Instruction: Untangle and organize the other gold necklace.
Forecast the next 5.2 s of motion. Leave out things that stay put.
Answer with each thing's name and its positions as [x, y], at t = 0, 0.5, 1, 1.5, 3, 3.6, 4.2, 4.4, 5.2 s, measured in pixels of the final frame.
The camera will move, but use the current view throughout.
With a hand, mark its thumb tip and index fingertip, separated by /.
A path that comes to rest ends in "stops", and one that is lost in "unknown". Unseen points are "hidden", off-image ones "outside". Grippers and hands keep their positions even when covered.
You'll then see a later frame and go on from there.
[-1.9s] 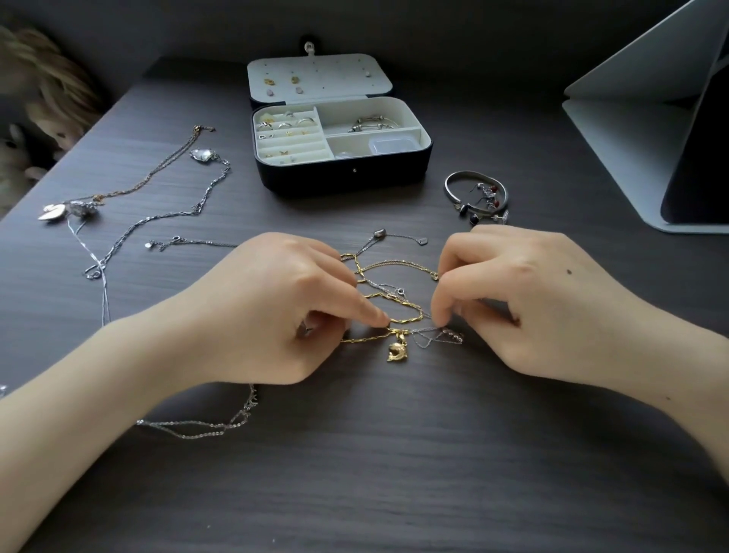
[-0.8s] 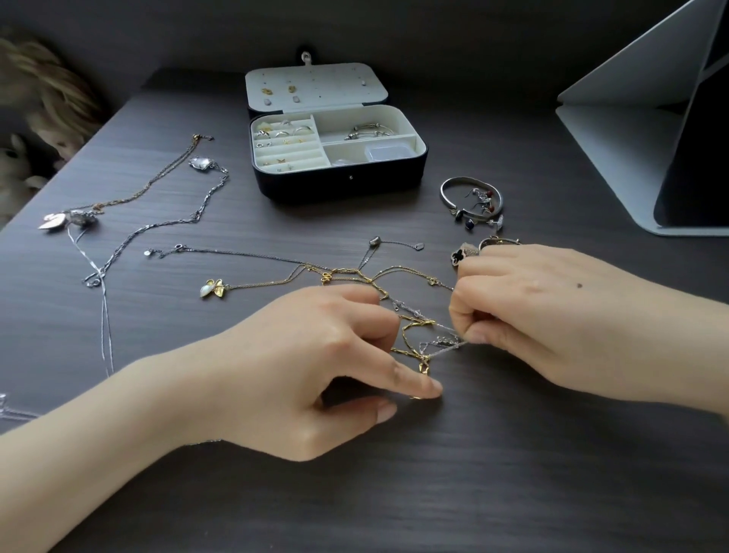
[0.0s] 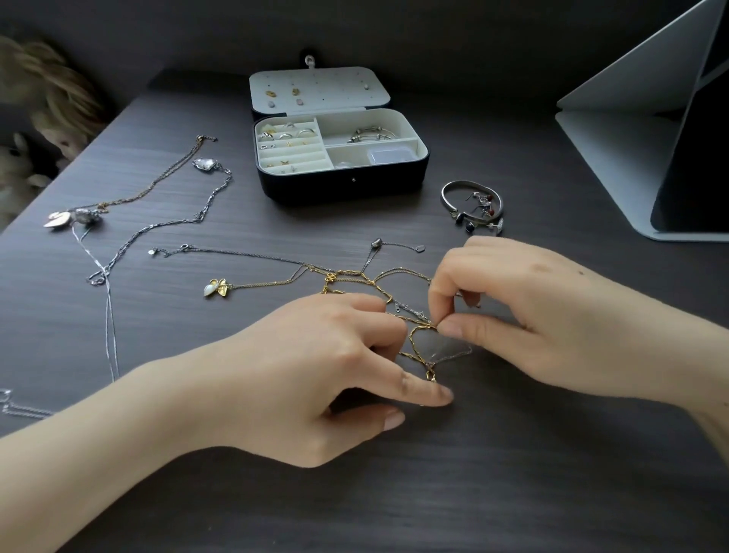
gold link necklace with gold charm: [417, 335] [419, 341] [428, 373] [427, 362] [393, 238] [450, 288] [449, 47] [441, 12] [470, 211]
thin silver necklace with bar pendant: [451, 351] [451, 357] [429, 392] [407, 425] [385, 382] [383, 376] [362, 320] [365, 315] [364, 275]
left hand: [406, 403]/[452, 390] [408, 402]/[451, 392] [405, 399]/[440, 396] [432, 394]/[386, 355] [377, 308]/[390, 284] [359, 311]/[369, 297] [355, 255]/[363, 241] [358, 256]/[368, 229] [341, 207]/[337, 203]
right hand: [437, 325]/[442, 328] [459, 354]/[458, 343] [404, 360]/[405, 341] [418, 444]/[471, 389] [408, 171]/[432, 185] [543, 226]/[547, 234] outside unknown

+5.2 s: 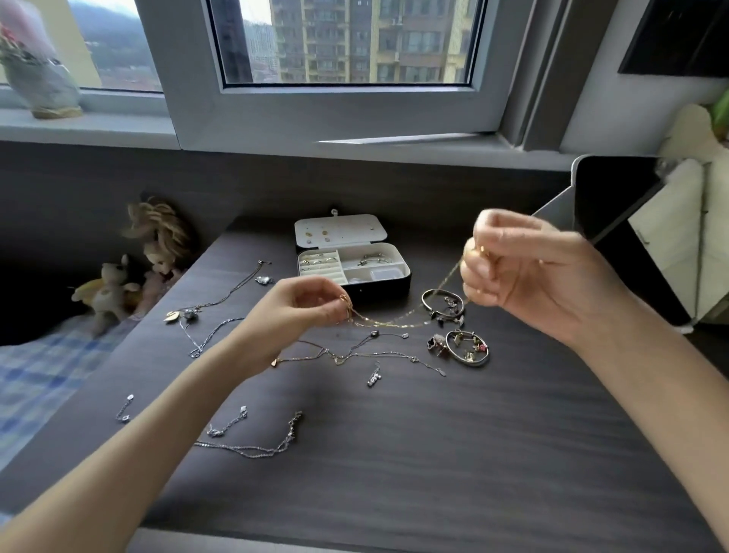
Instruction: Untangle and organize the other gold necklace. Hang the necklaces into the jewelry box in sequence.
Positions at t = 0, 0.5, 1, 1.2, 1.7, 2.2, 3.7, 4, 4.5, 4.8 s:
gold link necklace with gold charm: [412, 312] [402, 395] [418, 403] [420, 405] [374, 360] [420, 371] [425, 403] [428, 393] stops
thin silver necklace with bar pendant: [362, 348] [364, 372] [367, 362] [361, 358] [359, 361] [362, 371] [354, 371] [353, 369] [316, 270] [274, 246]
left hand: [351, 309]/[348, 307] [351, 324]/[352, 323] [380, 319]/[380, 322] [374, 310]/[368, 314] [367, 302]/[364, 307] [368, 311]/[364, 316] [380, 314]/[378, 323] [387, 315]/[388, 326] [325, 212]/[324, 228] [247, 191]/[252, 206]
right hand: [482, 244]/[493, 255] [433, 410]/[458, 406] [370, 363]/[363, 319] [370, 376]/[361, 334] [356, 381]/[362, 380] [417, 335]/[419, 337] [390, 374]/[403, 384] [363, 344]/[366, 336] [320, 301]/[294, 293] [299, 294]/[292, 307]

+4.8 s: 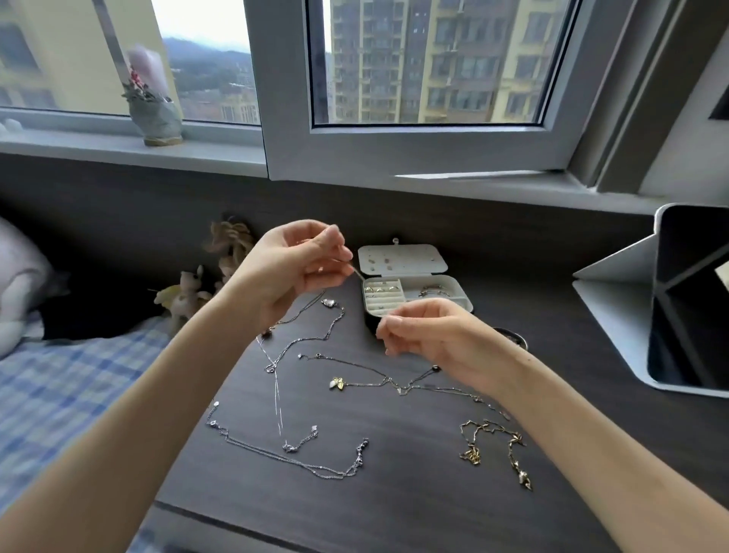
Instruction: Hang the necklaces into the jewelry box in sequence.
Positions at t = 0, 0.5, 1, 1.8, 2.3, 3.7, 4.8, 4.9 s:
thin silver necklace with bar pendant: [367, 285] [446, 318] [499, 304] [513, 280] [483, 292] [473, 294] [458, 215] [457, 212]
left hand: [340, 230]/[344, 244] [457, 247]/[457, 247] [486, 244]/[477, 252] [496, 213]/[495, 215] [486, 229]/[479, 237] [489, 256]/[489, 243] [465, 198]/[464, 199] [469, 195]/[465, 197]
right hand: [381, 329]/[374, 340] [435, 295]/[431, 301] [476, 263]/[480, 267] [478, 228]/[474, 233] [475, 241]/[474, 244] [486, 225]/[487, 225] [488, 152]/[485, 154] [486, 146]/[482, 150]

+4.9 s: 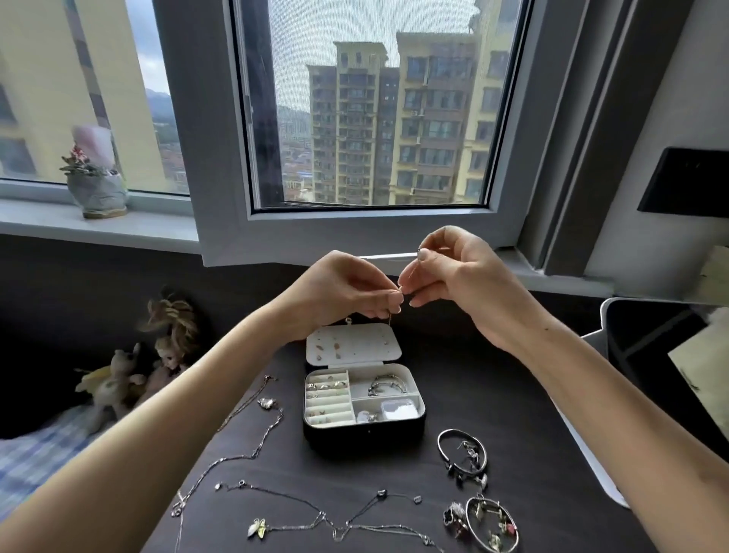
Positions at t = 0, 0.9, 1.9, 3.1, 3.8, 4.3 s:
thin silver necklace with bar pendant: [393, 319] [447, 354] [422, 342] [436, 346] [435, 342] [430, 350]
black jewelry box with white lining: [362, 392] [362, 392] [362, 392] [362, 395] [362, 398] [362, 413]
left hand: [405, 301]/[403, 300] [438, 398]/[443, 385] [406, 328]/[409, 342] [348, 317]/[342, 317] [348, 317]/[348, 322] [367, 323]/[364, 327]
right hand: [420, 250]/[415, 257] [445, 242]/[443, 248] [419, 362]/[428, 372] [399, 276]/[393, 292] [416, 278]/[410, 293] [418, 285]/[412, 300]

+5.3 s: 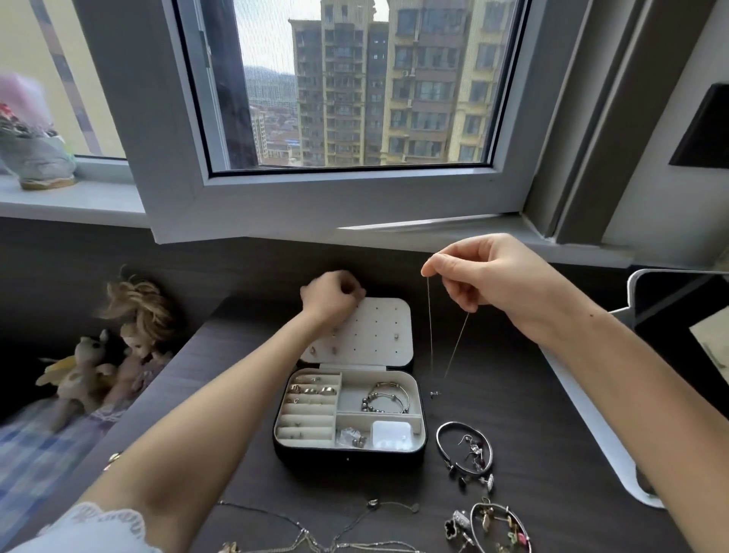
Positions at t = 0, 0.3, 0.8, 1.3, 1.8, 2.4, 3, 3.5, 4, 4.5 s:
thin silver necklace with bar pendant: [442, 340] [467, 299] [377, 286] [352, 284] [343, 306] [348, 316] [351, 314] [347, 313] [350, 336] [350, 336]
black jewelry box with white lining: [352, 397] [350, 400] [351, 394] [353, 392] [347, 385] [343, 388] [339, 386] [338, 385] [344, 392] [349, 407]
left hand: [362, 286]/[361, 289] [362, 282]/[355, 281] [333, 341]/[342, 338] [337, 326]/[332, 346] [330, 328]/[331, 343] [328, 329]/[327, 345] [327, 332]/[332, 346] [329, 331]/[330, 346] [331, 327]/[336, 339] [340, 321]/[346, 325]
right hand: [428, 261]/[420, 278] [456, 184]/[447, 204] [371, 182]/[364, 200] [339, 217]/[334, 230] [336, 260]/[332, 270] [351, 293]/[356, 294] [352, 281]/[379, 279] [364, 292]/[357, 293] [387, 313]/[371, 314] [430, 441]/[441, 452]

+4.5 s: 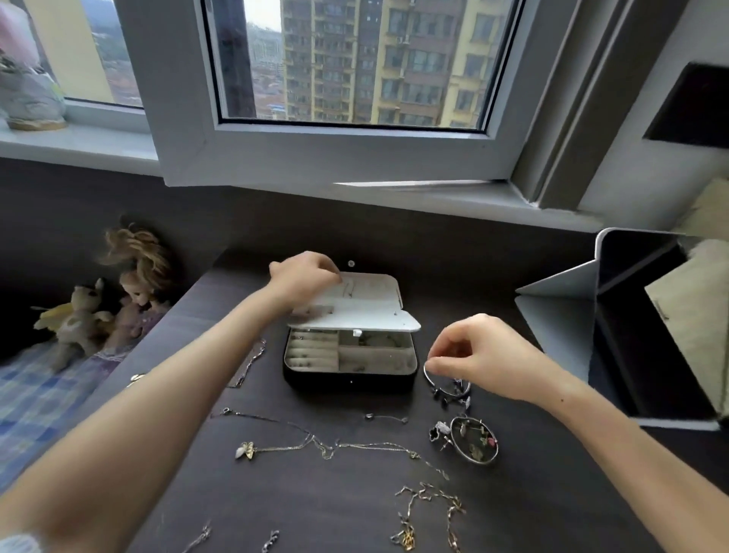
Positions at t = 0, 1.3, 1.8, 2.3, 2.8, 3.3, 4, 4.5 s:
silver necklace with round bead pendant: [309, 433] [363, 403] [350, 370] [414, 262] [408, 339] [418, 314] [418, 240] [384, 212]
black jewelry box with white lining: [351, 336] [356, 374] [356, 374] [356, 374] [356, 374] [356, 374] [351, 339] [354, 333]
left hand: [340, 269]/[345, 274] [371, 397]/[367, 387] [380, 322]/[382, 330] [322, 266]/[325, 268] [432, 257]/[430, 272] [419, 215]/[429, 190] [340, 290]/[341, 289] [349, 295]/[347, 297]
right hand: [420, 364]/[430, 370] [367, 349]/[367, 353] [366, 269]/[362, 279] [501, 239]/[507, 244] [409, 336]/[402, 321] [383, 246]/[390, 251] [404, 115]/[399, 143] [384, 100]/[379, 122]

